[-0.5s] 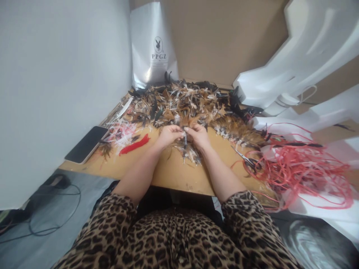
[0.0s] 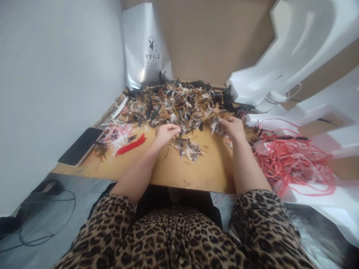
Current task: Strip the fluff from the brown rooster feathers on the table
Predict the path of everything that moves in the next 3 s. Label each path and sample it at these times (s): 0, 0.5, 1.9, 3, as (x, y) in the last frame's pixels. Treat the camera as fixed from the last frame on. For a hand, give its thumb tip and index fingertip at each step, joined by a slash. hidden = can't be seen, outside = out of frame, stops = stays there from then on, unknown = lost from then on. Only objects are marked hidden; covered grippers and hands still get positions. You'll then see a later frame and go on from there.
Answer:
left hand: (182, 129)/(180, 130) (181, 130)/(180, 131) (166, 119)/(164, 115) (172, 121)/(171, 122)
right hand: (218, 120)/(223, 124) (220, 125)/(222, 118) (181, 123)/(178, 121) (179, 117)/(179, 117)

